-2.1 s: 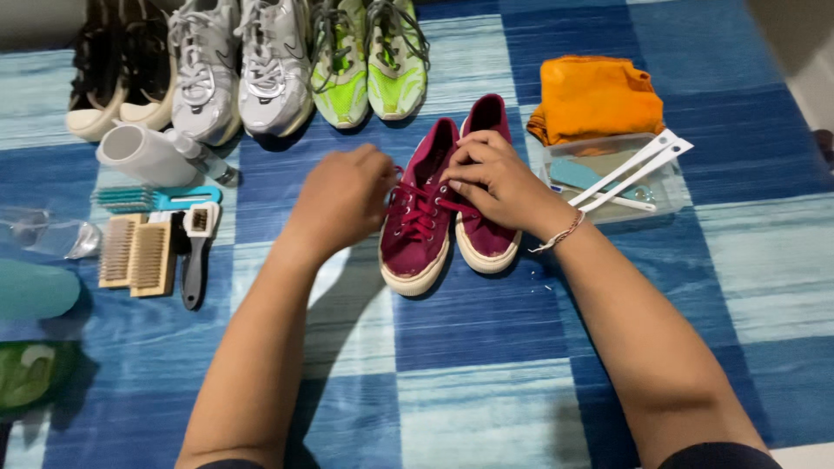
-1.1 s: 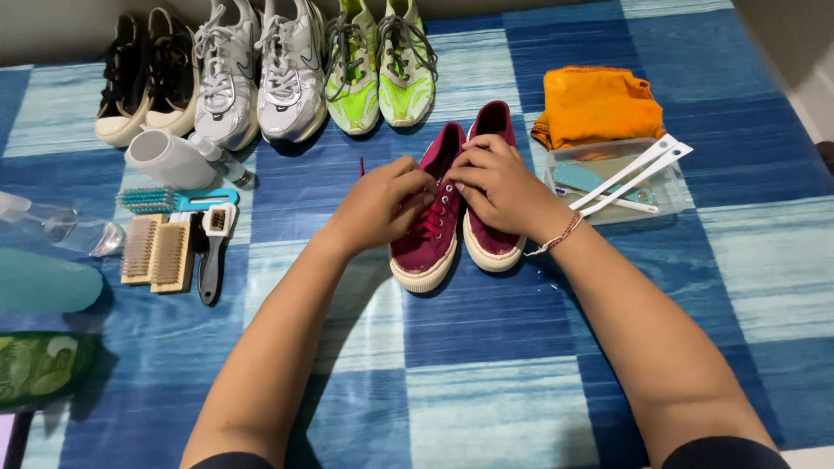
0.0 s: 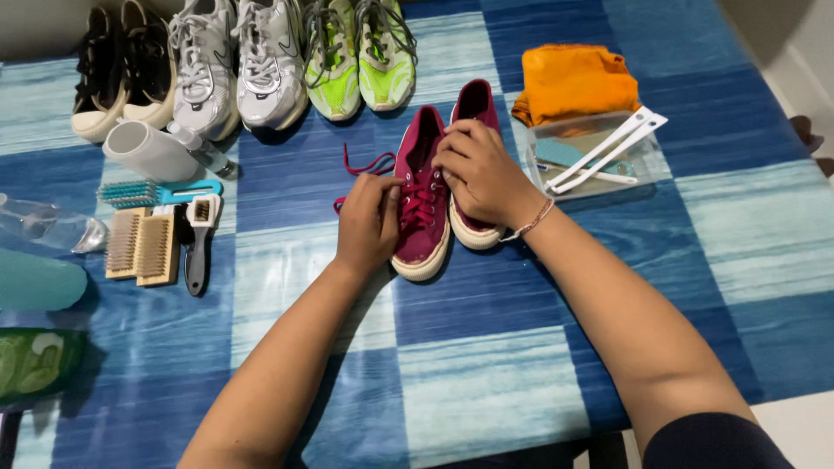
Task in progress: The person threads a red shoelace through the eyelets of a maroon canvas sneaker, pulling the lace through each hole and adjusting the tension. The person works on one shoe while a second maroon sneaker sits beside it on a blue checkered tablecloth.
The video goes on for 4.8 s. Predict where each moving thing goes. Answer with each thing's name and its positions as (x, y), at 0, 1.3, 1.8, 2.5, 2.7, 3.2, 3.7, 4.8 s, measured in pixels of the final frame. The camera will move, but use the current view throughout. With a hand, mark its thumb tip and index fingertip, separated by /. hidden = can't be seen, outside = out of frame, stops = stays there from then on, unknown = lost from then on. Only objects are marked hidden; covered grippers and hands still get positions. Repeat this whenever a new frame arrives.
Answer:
red shoelace: (397, 189) (414, 202) (384, 192) (360, 175) (363, 177) (351, 178) (357, 177) (412, 197)
left hand: (394, 188)/(401, 182) (406, 176)/(402, 173) (348, 154)/(344, 155) (415, 206)/(402, 205) (414, 206)/(401, 207) (415, 203)/(401, 207) (413, 198)/(398, 203) (407, 198)/(393, 205)
right hand: (442, 173)/(436, 170) (443, 173)/(437, 173) (439, 177)/(436, 182) (417, 193)/(426, 188) (426, 194)/(434, 192) (421, 195)/(429, 181) (416, 193)/(423, 192) (440, 183)/(451, 186)

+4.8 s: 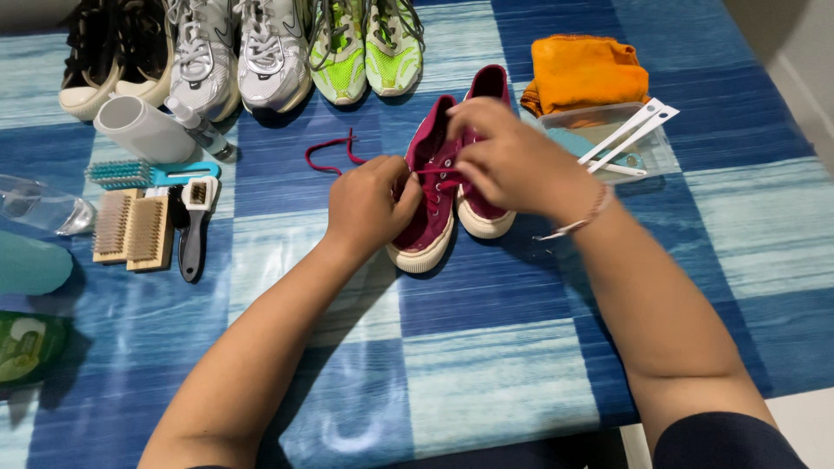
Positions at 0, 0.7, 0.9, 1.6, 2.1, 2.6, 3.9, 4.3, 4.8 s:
red shoelace: (424, 179) (426, 191) (428, 181) (426, 193) (443, 183) (457, 190) (428, 198) (401, 201) (430, 198)
left hand: (417, 181)/(402, 188) (419, 181)/(403, 187) (419, 179)/(402, 188) (419, 181)/(401, 189) (416, 180)/(401, 188) (416, 182)/(405, 182) (427, 202)/(409, 210) (388, 189)/(382, 197) (420, 198)/(416, 187)
right hand: (454, 164)/(464, 169) (427, 173)/(433, 170) (446, 168)/(456, 170) (426, 176)/(432, 161) (472, 171)/(487, 170) (512, 184)/(531, 184) (448, 185)/(429, 165) (452, 188)/(433, 172) (444, 182)/(430, 173)

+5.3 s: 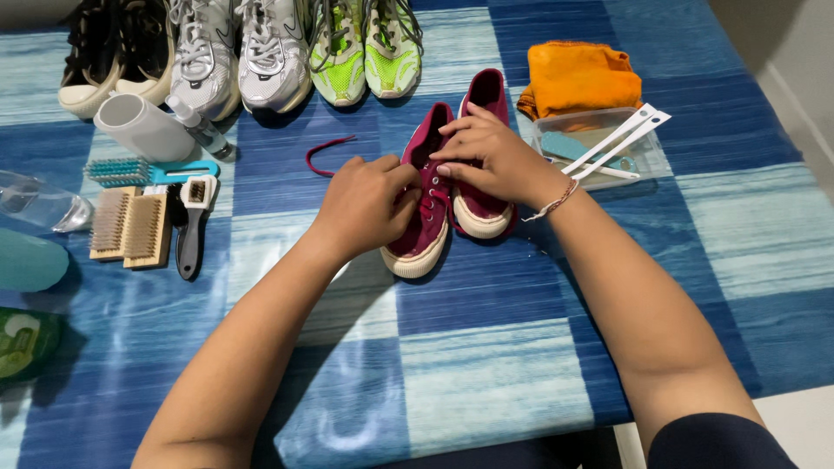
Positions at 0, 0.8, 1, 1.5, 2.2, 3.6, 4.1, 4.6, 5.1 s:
red shoelace: (427, 201) (421, 200) (411, 199) (423, 201) (409, 195) (416, 194) (425, 202) (404, 189) (416, 192)
left hand: (417, 200)/(412, 190) (406, 185)/(402, 188) (392, 168)/(387, 175) (410, 185)/(414, 178) (379, 152)/(377, 157) (391, 161)/(390, 157) (411, 183)/(406, 186) (367, 145)/(368, 147) (415, 187)/(406, 186)

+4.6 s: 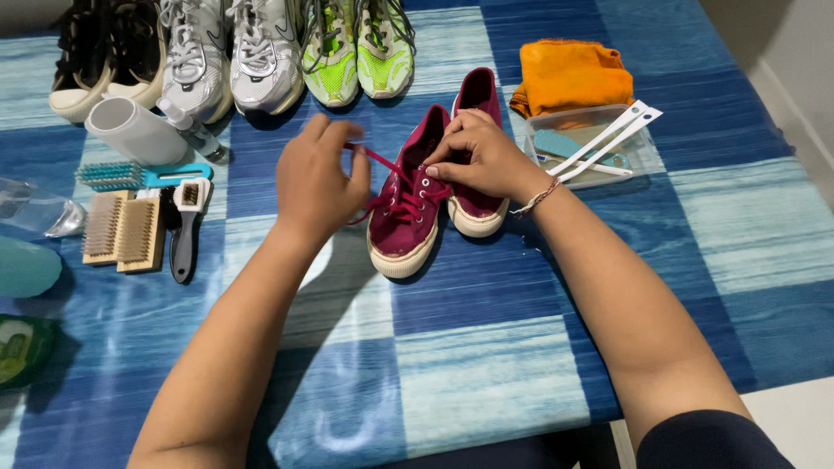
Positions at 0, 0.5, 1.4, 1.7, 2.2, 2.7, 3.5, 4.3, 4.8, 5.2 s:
red shoelace: (396, 190) (409, 193) (355, 159) (360, 163) (361, 161) (390, 194) (398, 191) (393, 199) (403, 197) (409, 201)
left hand: (359, 146)/(359, 148) (408, 188)/(399, 186) (408, 188)/(402, 189) (401, 176)/(397, 181) (396, 170)/(392, 185) (393, 172)/(386, 185) (364, 171)/(364, 171) (395, 187)/(379, 198) (389, 181)/(382, 190) (388, 181)/(379, 191)
right hand: (428, 173)/(429, 162) (429, 174)/(429, 161) (431, 172)/(429, 159) (434, 171)/(432, 162) (434, 171)/(435, 162) (436, 173)/(435, 165) (438, 177)/(435, 170) (401, 201)/(411, 195) (412, 195)/(420, 192) (424, 188)/(440, 188)

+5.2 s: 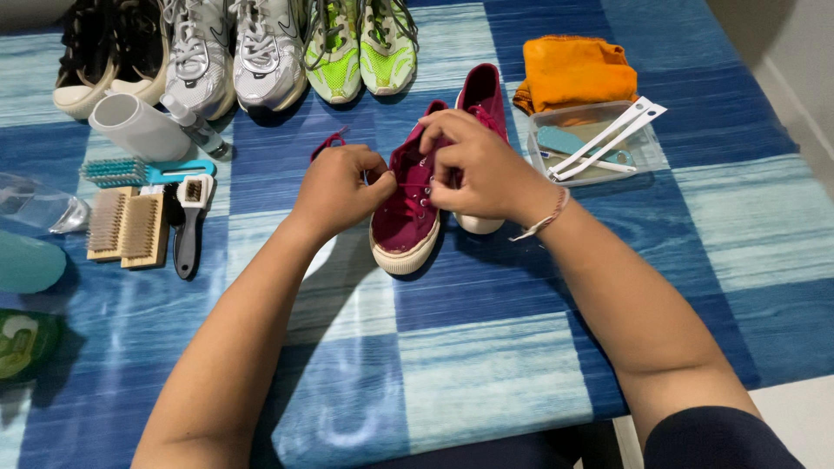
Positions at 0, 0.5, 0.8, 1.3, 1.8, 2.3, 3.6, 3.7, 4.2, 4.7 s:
red shoelace: (412, 195) (408, 202) (424, 197) (414, 204) (426, 199) (426, 194) (413, 205) (412, 205) (430, 205) (437, 207)
right hand: (427, 183)/(443, 183) (407, 182)/(413, 179) (454, 186)/(472, 184) (407, 184)/(422, 181) (435, 188)/(456, 172) (439, 170)/(456, 173) (409, 185)/(425, 187) (411, 187)/(425, 188) (434, 171)/(449, 176) (464, 159)/(480, 157)

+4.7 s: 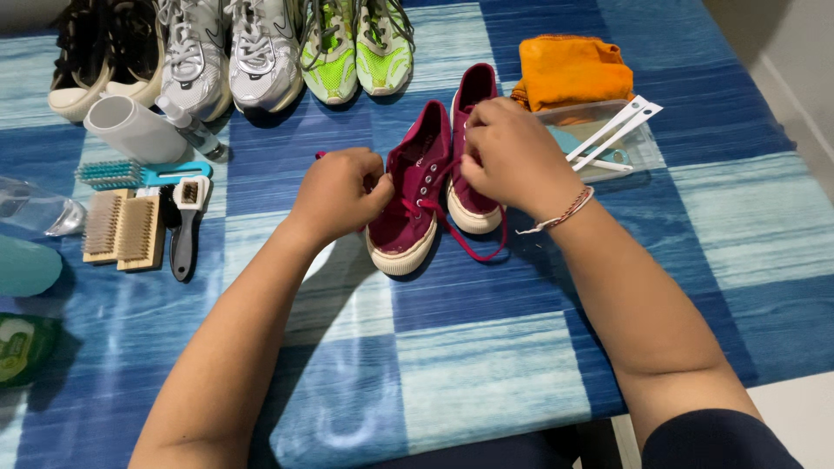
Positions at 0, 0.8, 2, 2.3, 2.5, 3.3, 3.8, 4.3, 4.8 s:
red shoelace: (435, 207) (433, 215) (422, 211) (420, 209) (429, 215) (434, 217) (407, 211) (431, 217) (430, 222)
left hand: (390, 180)/(375, 191) (399, 213)/(395, 206) (401, 198)/(406, 209) (395, 190)/(393, 202) (413, 201)/(398, 212) (400, 209)/(398, 213) (359, 200)/(358, 204) (405, 215)/(403, 205) (400, 212)/(397, 213)
right hand: (462, 158)/(478, 156) (430, 179)/(423, 169) (432, 185)/(428, 179) (427, 183)/(423, 178) (423, 183)/(422, 172) (421, 180)/(417, 168) (420, 186)/(412, 172) (420, 187)/(413, 172) (416, 185)/(412, 179)

